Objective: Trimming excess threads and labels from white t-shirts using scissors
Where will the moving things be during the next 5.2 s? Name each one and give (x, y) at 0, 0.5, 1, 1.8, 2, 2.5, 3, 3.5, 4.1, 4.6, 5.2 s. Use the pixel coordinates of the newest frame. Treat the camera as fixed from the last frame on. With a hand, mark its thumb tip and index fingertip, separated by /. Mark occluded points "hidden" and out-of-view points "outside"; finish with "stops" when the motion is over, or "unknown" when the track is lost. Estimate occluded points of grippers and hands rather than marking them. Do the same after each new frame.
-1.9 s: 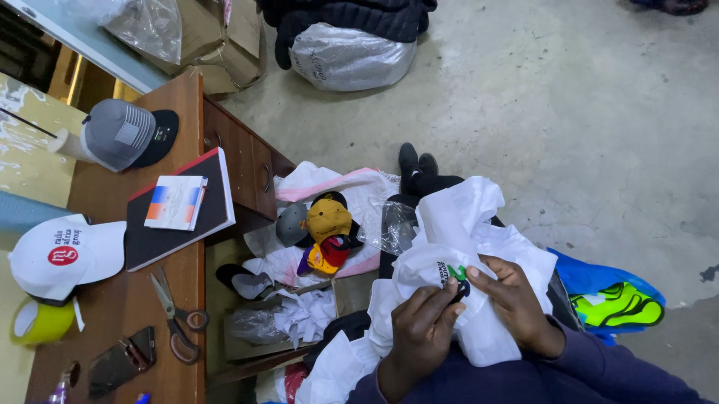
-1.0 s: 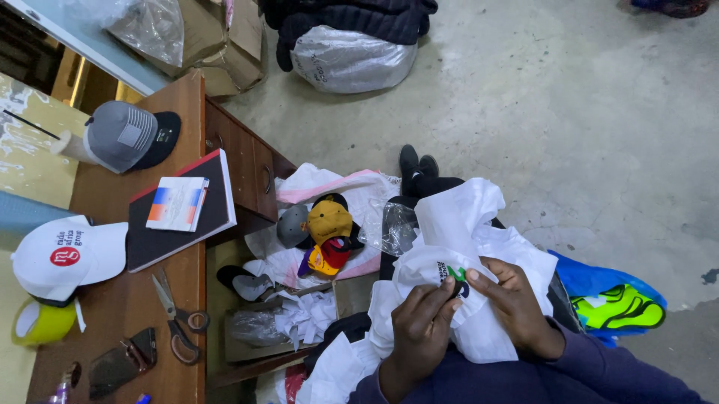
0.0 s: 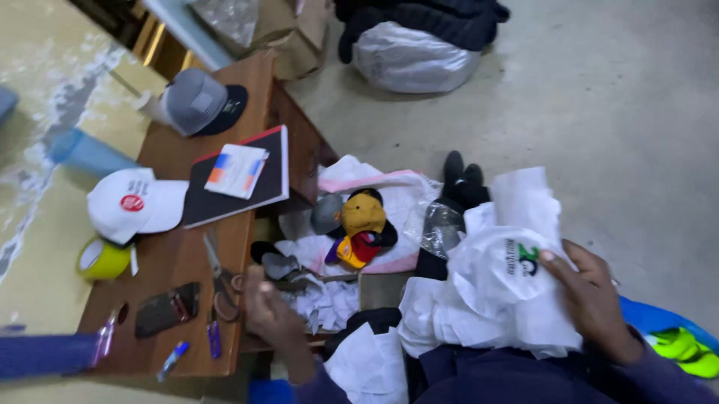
white t-shirt with embroidered logo: (511, 269) (617, 282) (558, 289) (559, 289) (563, 292) (533, 270) (560, 295) (556, 308) (538, 283) (546, 267) (546, 267)
white embroidery backing scraps: hidden hidden (490, 251) (503, 246) (503, 251) (466, 310) (497, 240) (498, 237) (661, 282) (545, 254) (515, 302)
left hand: (270, 287)/(263, 271) (486, 272)/(493, 246) (469, 265)/(470, 242) (488, 275)/(481, 277) (486, 276)/(481, 280) (448, 321)/(449, 330) (475, 260)/(474, 242) (488, 268)/(478, 268) (453, 256)/(453, 249) (516, 292)/(508, 299) (512, 263)/(513, 236)
right hand: (546, 259)/(535, 250) (537, 277)/(536, 277) (505, 279)/(508, 251) (499, 274)/(509, 248) (494, 271)/(501, 258) (500, 252)/(511, 234) (504, 261)/(494, 260) (501, 271)/(499, 268) (575, 304)/(569, 300) (540, 263)/(521, 244) (518, 261)/(488, 237)

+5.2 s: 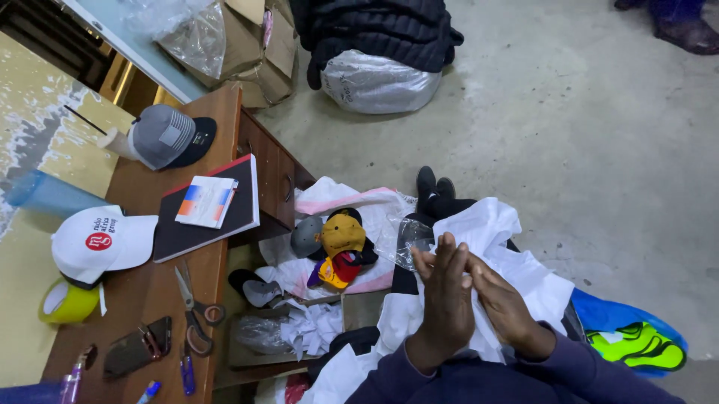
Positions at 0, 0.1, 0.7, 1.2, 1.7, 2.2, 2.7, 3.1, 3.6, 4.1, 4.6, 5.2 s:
large scissors with brown-black handles: (191, 310) (191, 310) (191, 310) (191, 310) (191, 310) (191, 310) (191, 310) (191, 310) (191, 310) (182, 307) (227, 293) (446, 305)
white t-shirt with embroidered logo: (477, 269) (477, 269) (482, 285) (478, 292) (469, 292) (472, 285) (451, 267) (452, 282) (459, 290) (459, 290) (459, 290) (472, 283)
white embroidery backing scraps: (477, 309) (478, 315) hidden hidden (443, 249) (452, 264) (462, 281) (476, 284) (481, 277) (508, 264) (553, 249) (516, 239)
left hand: (471, 271)/(467, 245) (471, 268)/(466, 237) (461, 331)/(456, 300) (453, 321)/(451, 300) (426, 274)/(417, 267) (439, 279)/(439, 266) (467, 302)/(464, 287) (446, 294)/(444, 268) (400, 291)/(400, 272) (199, 310)/(183, 337) (238, 319)/(243, 329) (446, 346)/(440, 328)
right hand: (476, 269)/(449, 248) (478, 265)/(449, 250) (554, 268)/(582, 297) (495, 279)/(499, 283) (471, 262)/(480, 264) (487, 254)/(493, 248) (456, 318)/(463, 264) (454, 297)/(461, 268) (458, 283)/(464, 288) (483, 264)/(490, 275) (528, 250)/(524, 259) (494, 260)/(487, 237)

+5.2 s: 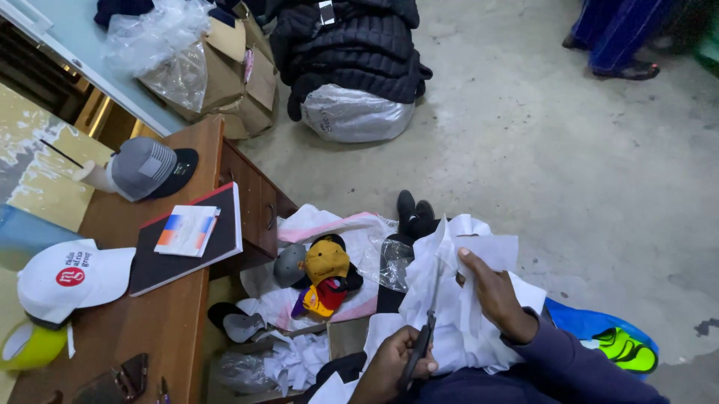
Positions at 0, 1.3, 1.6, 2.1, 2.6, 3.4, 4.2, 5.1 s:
large scissors with brown-black handles: (428, 323) (412, 265) (423, 321) (431, 340) (427, 316) (402, 304) (394, 249) (396, 245)
white embroidery backing scraps: (488, 254) (464, 277) (484, 260) (490, 254) (483, 281) (474, 284) (517, 270) (496, 263)
left hand: (433, 366)/(426, 348) (431, 295)/(405, 278) (432, 358)/(424, 347) (429, 387)/(423, 375) (429, 367)/(419, 346) (417, 337)/(402, 331) (417, 289)/(412, 278) (413, 278)/(396, 271)
right hand: (470, 275)/(462, 254) (454, 289)/(447, 299) (476, 284)/(464, 261) (478, 256)/(462, 254) (461, 305)/(453, 283) (454, 294)/(447, 287) (504, 274)/(504, 270) (494, 299)/(473, 270)

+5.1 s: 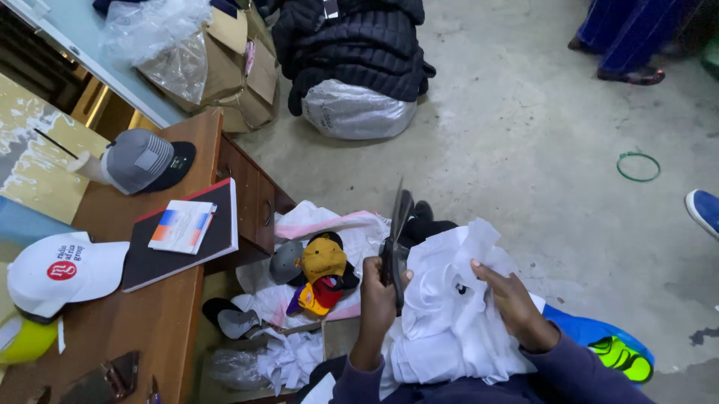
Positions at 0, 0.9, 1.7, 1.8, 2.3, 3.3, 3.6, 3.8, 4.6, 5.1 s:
large scissors with brown-black handles: (394, 241) (373, 266) (406, 330) (409, 327) (410, 317) (379, 309) outside outside (211, 337) (161, 342)
white t-shirt with embroidered logo: (452, 305) (445, 310) (445, 309) (443, 310) (425, 309) (420, 319) (347, 358) (315, 390) stops
white embroidery backing scraps: (494, 264) (480, 288) (467, 273) (460, 275) (453, 303) (461, 280) (492, 258) (486, 252) (460, 280) (471, 300)
left hand: (410, 276)/(393, 268) (398, 300)/(394, 290) (403, 389)/(391, 379) (408, 383)/(395, 374) (406, 372)/(389, 363) (384, 310)/(373, 292) outside/(277, 402) outside (225, 367)/(201, 372) (176, 347)/(165, 363)
right hand: (490, 299)/(470, 270) (479, 298)/(465, 289) (452, 266)/(439, 266) (443, 272)/(433, 267) (426, 295)/(409, 272) (469, 312)/(437, 285) (500, 297)/(466, 263) (483, 284)/(462, 266) (454, 248)/(454, 294) (456, 282)/(449, 266)

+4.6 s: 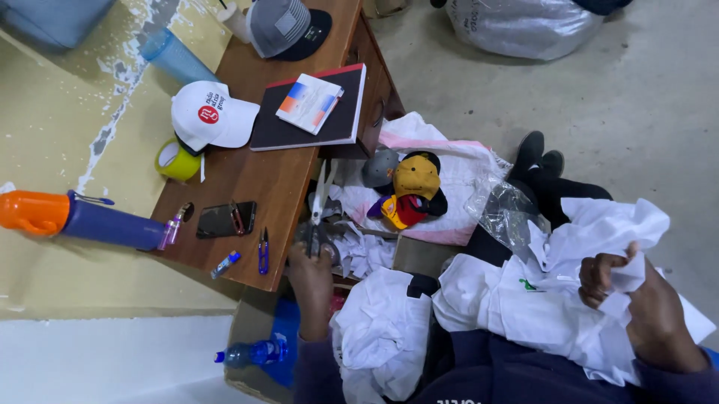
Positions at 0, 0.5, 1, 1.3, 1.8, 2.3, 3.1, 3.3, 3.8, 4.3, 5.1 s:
large scissors with brown-black handles: (316, 219) (276, 207) (287, 201) stops
white embroidery backing scraps: (624, 281) (620, 305) (590, 294) (510, 292) (422, 254) (378, 235) hidden hidden hidden hidden hidden
white t-shirt with embroidered logo: (601, 230) (601, 230) (601, 230) (601, 230) (601, 230) (601, 230) (571, 220) (601, 216) (662, 285) (640, 261) (641, 279)
left hand: (327, 251)/(306, 247) (291, 217)/(280, 226) (562, 300)/(570, 264) (516, 274)/(528, 271) (388, 230)/(384, 222) (382, 231)/(373, 225) (529, 200)/(531, 208) (541, 189)/(551, 189) (586, 209)/(578, 174) (585, 296)/(611, 260) (564, 254)/(561, 241)
right hand: (635, 243)/(603, 290) (608, 278)/(609, 257) (597, 275)/(613, 274) (522, 283)/(504, 247) (477, 293)/(466, 276) (480, 297)/(467, 278) (504, 291)/(487, 281) (583, 261)/(568, 271) (646, 293)/(653, 268) (710, 247)/(649, 230) (655, 276)/(633, 254)

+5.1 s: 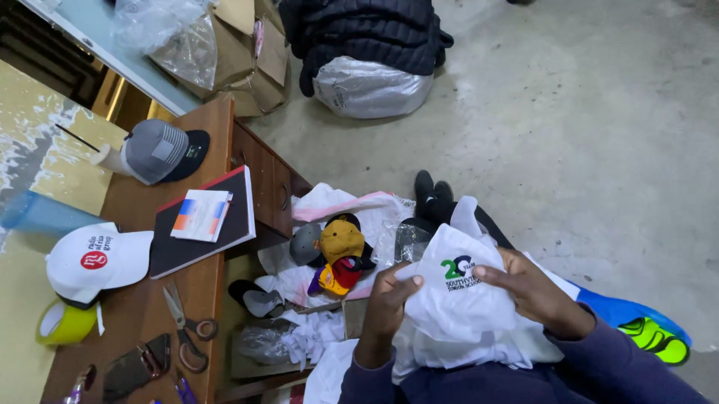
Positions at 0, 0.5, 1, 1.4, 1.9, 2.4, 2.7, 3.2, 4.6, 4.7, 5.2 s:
purple thread snips: (185, 389) (185, 389) (195, 374) (203, 360) (426, 311) (428, 310) (425, 309) hidden hidden (424, 304) (437, 313)
white t-shirt with embroidered logo: (461, 286) (458, 298) (463, 298) (467, 298) (466, 306) (463, 306) (464, 308) (463, 311) (463, 304) stops
left hand: (418, 284)/(418, 273) (406, 288)/(403, 280) (186, 380)/(174, 383) (228, 372)/(214, 362) (448, 321)/(446, 293) (453, 321)/(450, 294) (449, 319)/(448, 294) (446, 316)/(448, 298) (447, 310)/(445, 293) (446, 312)/(434, 282) (458, 311)/(450, 301)
right hand: (476, 278)/(462, 264) (473, 295)/(470, 286) unknown

